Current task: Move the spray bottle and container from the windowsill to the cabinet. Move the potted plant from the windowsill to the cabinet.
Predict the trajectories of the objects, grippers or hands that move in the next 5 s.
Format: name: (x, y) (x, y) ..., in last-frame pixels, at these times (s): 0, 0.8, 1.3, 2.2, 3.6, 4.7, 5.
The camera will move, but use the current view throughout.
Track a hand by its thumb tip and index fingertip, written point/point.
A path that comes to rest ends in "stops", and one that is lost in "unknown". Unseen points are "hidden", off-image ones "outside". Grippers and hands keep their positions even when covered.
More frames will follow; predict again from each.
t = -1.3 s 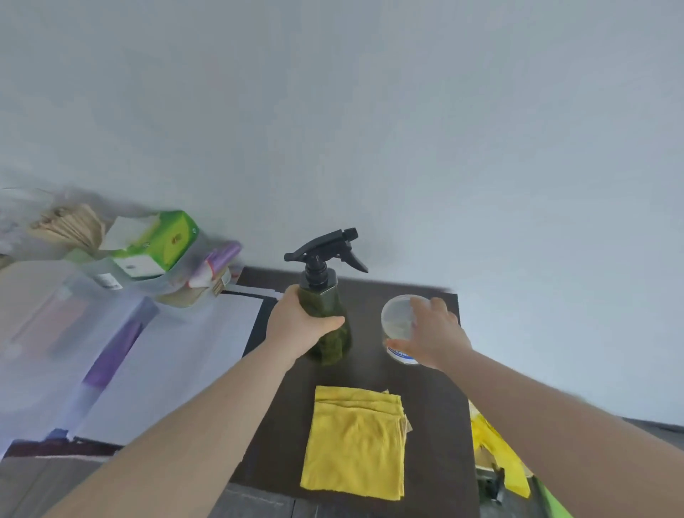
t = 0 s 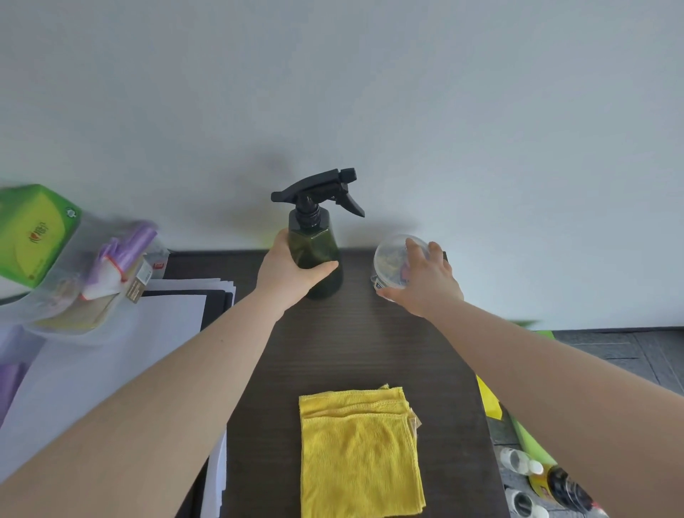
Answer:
left hand: (336, 261)/(304, 231) (353, 320)/(337, 336) outside outside unknown
right hand: (378, 291)/(410, 239) (461, 299)/(458, 291) outside unknown

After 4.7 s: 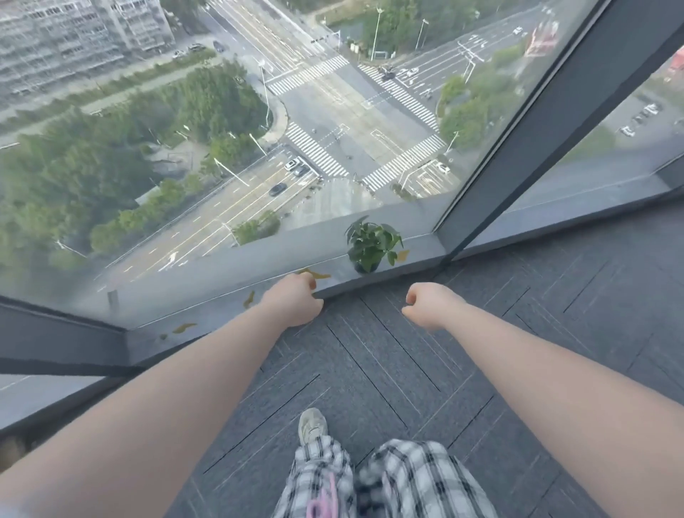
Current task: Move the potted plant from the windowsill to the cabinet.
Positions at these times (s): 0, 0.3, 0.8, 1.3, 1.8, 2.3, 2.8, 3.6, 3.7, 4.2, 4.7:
leafy plant in a dark pot: (370, 246) (370, 246) (370, 246) (370, 246) (370, 247) (369, 245) (376, 228) outside outside hidden hidden
left hand: (320, 296)/(314, 282) (334, 284)/(324, 274) (357, 284)/(344, 267) (357, 278)/(342, 257) (368, 271)/(358, 255) (367, 267)/(358, 255) (373, 258)/(361, 244) (376, 72)/(357, 21) (374, 24)/outside unknown
right hand: (406, 305)/(409, 304) (399, 290)/(400, 290) (402, 289)/(404, 286) (381, 278)/(386, 266) (372, 273)/(377, 256) (370, 267)/(371, 258) (375, 260)/(378, 252) (385, 77)/(397, 70) (381, 36)/(391, 22) outside unknown

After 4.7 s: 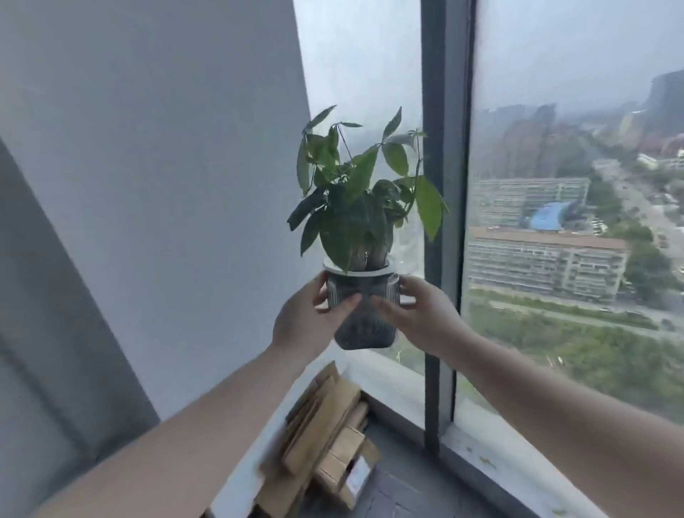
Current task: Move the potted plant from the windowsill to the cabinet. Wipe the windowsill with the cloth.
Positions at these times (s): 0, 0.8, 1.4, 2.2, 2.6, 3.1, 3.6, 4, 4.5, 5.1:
leafy plant in a dark pot: (362, 235) outside hidden hidden hidden hidden hidden hidden hidden hidden
left hand: (361, 294)/(345, 271) outside unknown
right hand: (371, 294)/(375, 281) outside unknown

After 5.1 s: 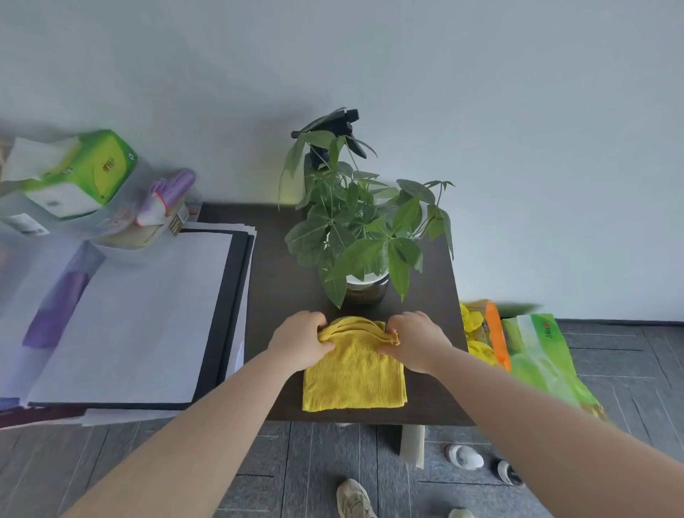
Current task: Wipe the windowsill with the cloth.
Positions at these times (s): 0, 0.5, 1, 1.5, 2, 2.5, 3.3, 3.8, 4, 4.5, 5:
yellow cloth: (355, 364) (417, 375) outside outside hidden hidden hidden hidden hidden hidden outside
left hand: (335, 340)/(326, 321) (382, 355)/(375, 357) outside outside unknown
right hand: (375, 347)/(386, 330) (447, 357)/(440, 343) outside outside unknown

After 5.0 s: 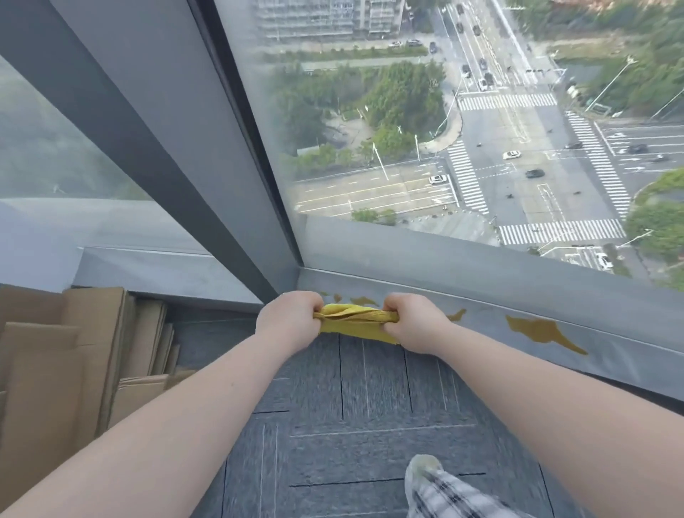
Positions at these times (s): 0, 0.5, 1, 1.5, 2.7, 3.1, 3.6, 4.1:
yellow cloth: (356, 320) (333, 275) (333, 297) (357, 300) (426, 319) (456, 324) (492, 329) (520, 338)
left hand: (312, 313)/(318, 316) (304, 280)/(306, 284) (301, 302)/(303, 299) (339, 314)/(327, 285) (351, 316)/(354, 289) (373, 321)/(375, 290) (441, 338)/(456, 300) (440, 337)/(458, 302)
right hand: (389, 321)/(389, 322) (355, 280)/(354, 278) (321, 305)/(321, 284) (334, 318)/(334, 289) (412, 336)/(412, 303) (434, 335)/(439, 306) (473, 345)/(481, 311) (489, 350)/(496, 316)

